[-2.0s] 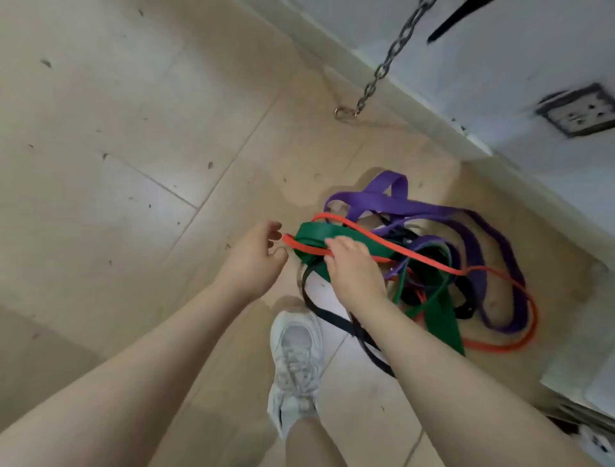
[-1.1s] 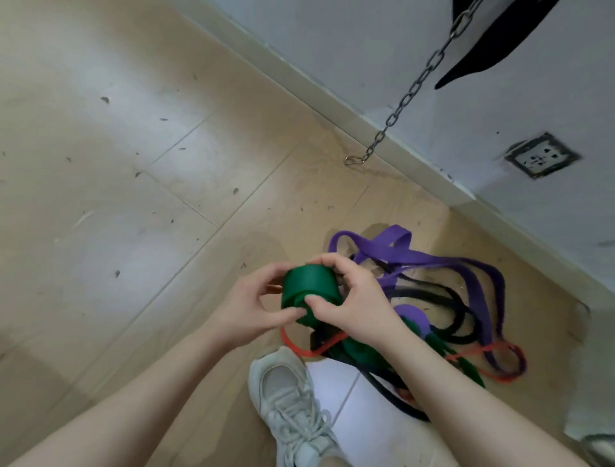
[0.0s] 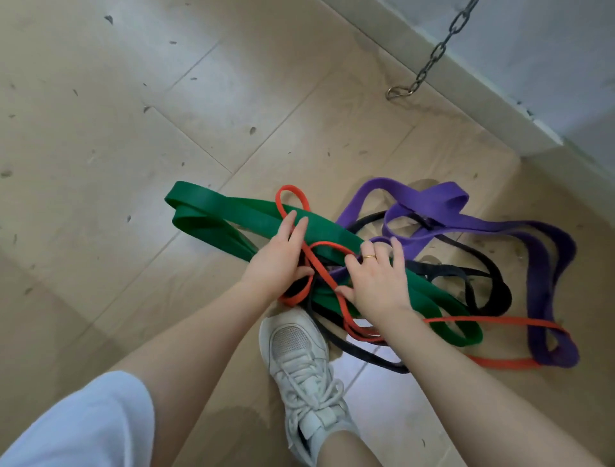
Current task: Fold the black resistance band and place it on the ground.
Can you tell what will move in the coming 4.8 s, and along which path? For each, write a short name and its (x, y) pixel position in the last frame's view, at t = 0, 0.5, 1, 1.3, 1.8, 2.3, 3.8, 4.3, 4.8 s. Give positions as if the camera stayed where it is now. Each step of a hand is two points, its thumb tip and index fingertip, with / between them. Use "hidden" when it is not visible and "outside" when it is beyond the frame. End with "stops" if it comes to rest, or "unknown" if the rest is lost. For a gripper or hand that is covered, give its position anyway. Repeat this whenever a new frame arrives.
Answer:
black resistance band: (332, 327) (359, 278) (335, 307) (356, 273) (323, 271) hidden hidden hidden hidden
green resistance band: (317, 231) (320, 234) (305, 239) (311, 230) (284, 265) hidden hidden hidden hidden
orange resistance band: (341, 303) (366, 279) (362, 315) (384, 276) (385, 297) hidden outside stops
left hand: (312, 270)/(303, 216) (298, 247)/(295, 210) (294, 235)/(286, 203) (296, 267)/(292, 201) (273, 279)/(280, 239) unknown
right hand: (342, 300)/(358, 269) (421, 227)/(434, 230) (337, 267)/(333, 230) (379, 221)/(385, 205) (409, 237)/(419, 236) unknown

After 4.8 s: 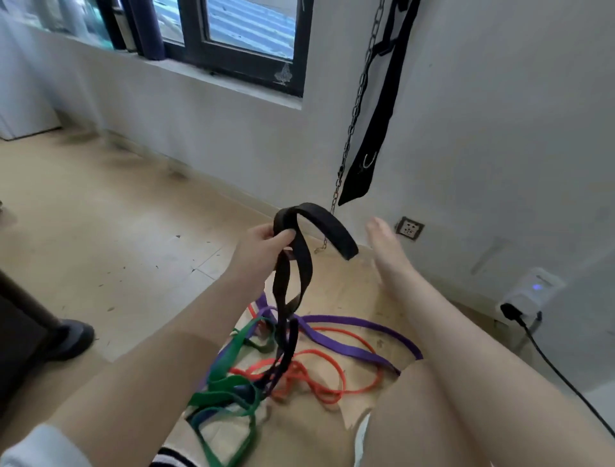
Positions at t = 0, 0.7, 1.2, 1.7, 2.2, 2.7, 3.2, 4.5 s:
black resistance band: (302, 260) (284, 256) (295, 308) (294, 276) (252, 215) (278, 277) (299, 247) (256, 335)
left hand: (293, 231)/(300, 234) (256, 203)/(257, 202) (295, 304)/(304, 311) (245, 232)/(256, 224) (258, 158)/(258, 153) (232, 201)/(227, 203) (254, 266)/(245, 265) (202, 336)/(202, 329)
right hand: (364, 219)/(361, 216) (291, 293)/(284, 294) (307, 276)/(297, 267) (331, 257)/(326, 244) (267, 188)/(259, 174) (283, 296)/(275, 297) (357, 243)/(348, 246) (265, 325)/(262, 325)

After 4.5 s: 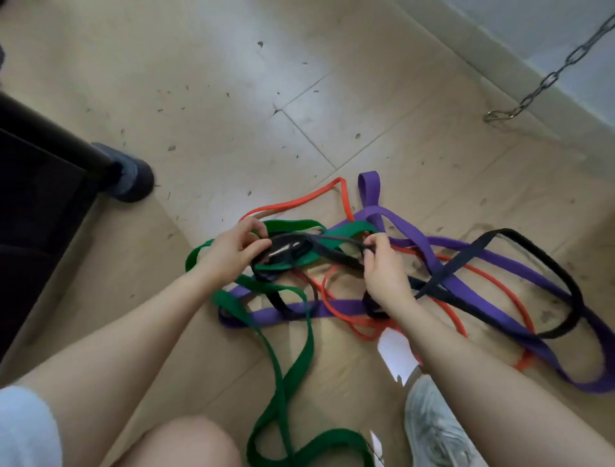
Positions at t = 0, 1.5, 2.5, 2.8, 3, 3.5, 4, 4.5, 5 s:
black resistance band: (351, 263) outside hidden hidden hidden hidden hidden hidden outside
right hand: (367, 246)/(362, 241) (265, 413)/(257, 358) unknown

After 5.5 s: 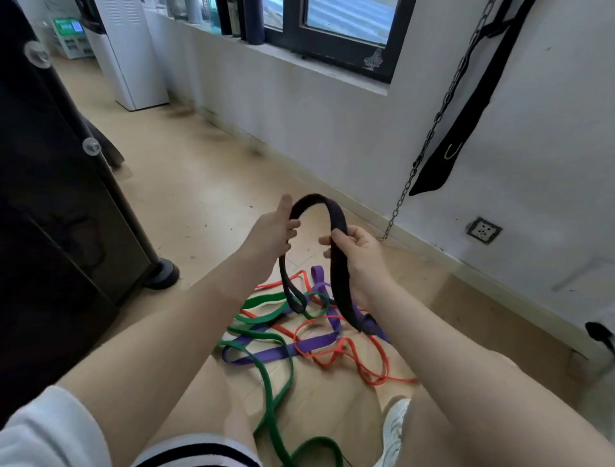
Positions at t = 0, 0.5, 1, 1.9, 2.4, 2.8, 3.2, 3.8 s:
black resistance band: (334, 217) (307, 185) (316, 218) (383, 233) (398, 249) (400, 249) (414, 264) (464, 261)
left hand: (293, 198)/(301, 213) (319, 218)/(304, 166) (311, 235)/(324, 207) (368, 244)/(365, 231) (399, 219)/(402, 214) (407, 215)/(407, 214) (415, 226)/(420, 216) (492, 188)/(504, 172)
right hand: (334, 231)/(328, 232) (329, 167)/(328, 157) (342, 238)/(333, 240) (385, 238)/(388, 225) (406, 220)/(414, 212) (415, 216)/(418, 212) (429, 220)/(423, 211) (440, 267)/(439, 246)

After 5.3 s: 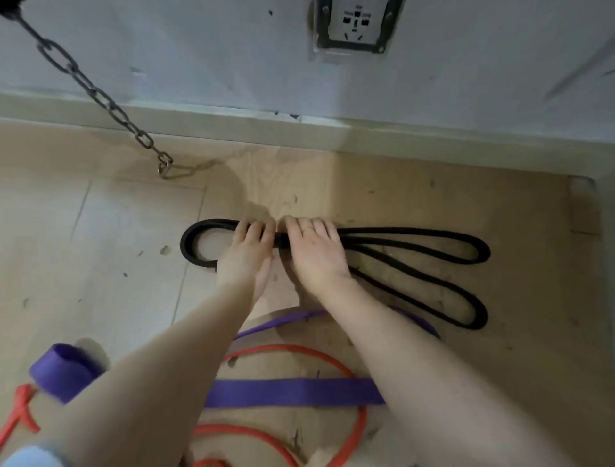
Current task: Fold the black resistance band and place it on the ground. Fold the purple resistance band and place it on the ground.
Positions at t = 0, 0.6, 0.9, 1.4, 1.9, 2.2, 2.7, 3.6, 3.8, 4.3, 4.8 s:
black resistance band: (344, 241) (334, 247) (332, 248) (335, 209) (342, 218) stops
purple resistance band: (288, 392) (288, 392) (288, 392) (288, 392) (288, 392) (251, 404) hidden hidden hidden hidden hidden
left hand: (270, 247)/(269, 211) (259, 235)/(270, 208) (258, 247)/(266, 220) (266, 206)/(269, 194) (233, 279)/(238, 246) (166, 377)/(178, 345) unknown
right hand: (293, 244)/(289, 214) (380, 274)/(385, 250) (386, 264)/(380, 241) (398, 216)/(394, 212) (285, 336)/(276, 295) (290, 351)/(278, 332) unknown

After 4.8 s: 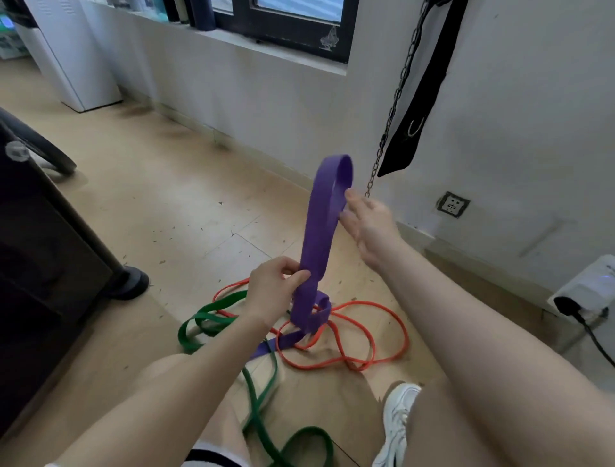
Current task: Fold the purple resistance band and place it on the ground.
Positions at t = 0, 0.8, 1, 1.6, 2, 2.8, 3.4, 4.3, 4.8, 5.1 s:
purple resistance band: (315, 255) (319, 251) (301, 243) (334, 48) (343, 183) (333, 223) (294, 217) (335, 186) (317, 265) (319, 286)
left hand: (306, 267)/(306, 269) (263, 218)/(273, 226) (295, 196)/(288, 190) outside (315, 135)/(331, 123) (327, 138)/(334, 127) (284, 118)/(291, 107) (336, 186)/(331, 139) (320, 188)/(326, 183) (312, 225)/(314, 233)
right hand: (347, 189)/(344, 198) (326, 238)/(322, 223) (322, 197)/(318, 179) outside (360, 32)/(375, 20) (316, 256)/(307, 234) (299, 269)/(285, 259) (354, 72)/(358, 82) (338, 239)/(334, 236) (330, 259)/(325, 258)

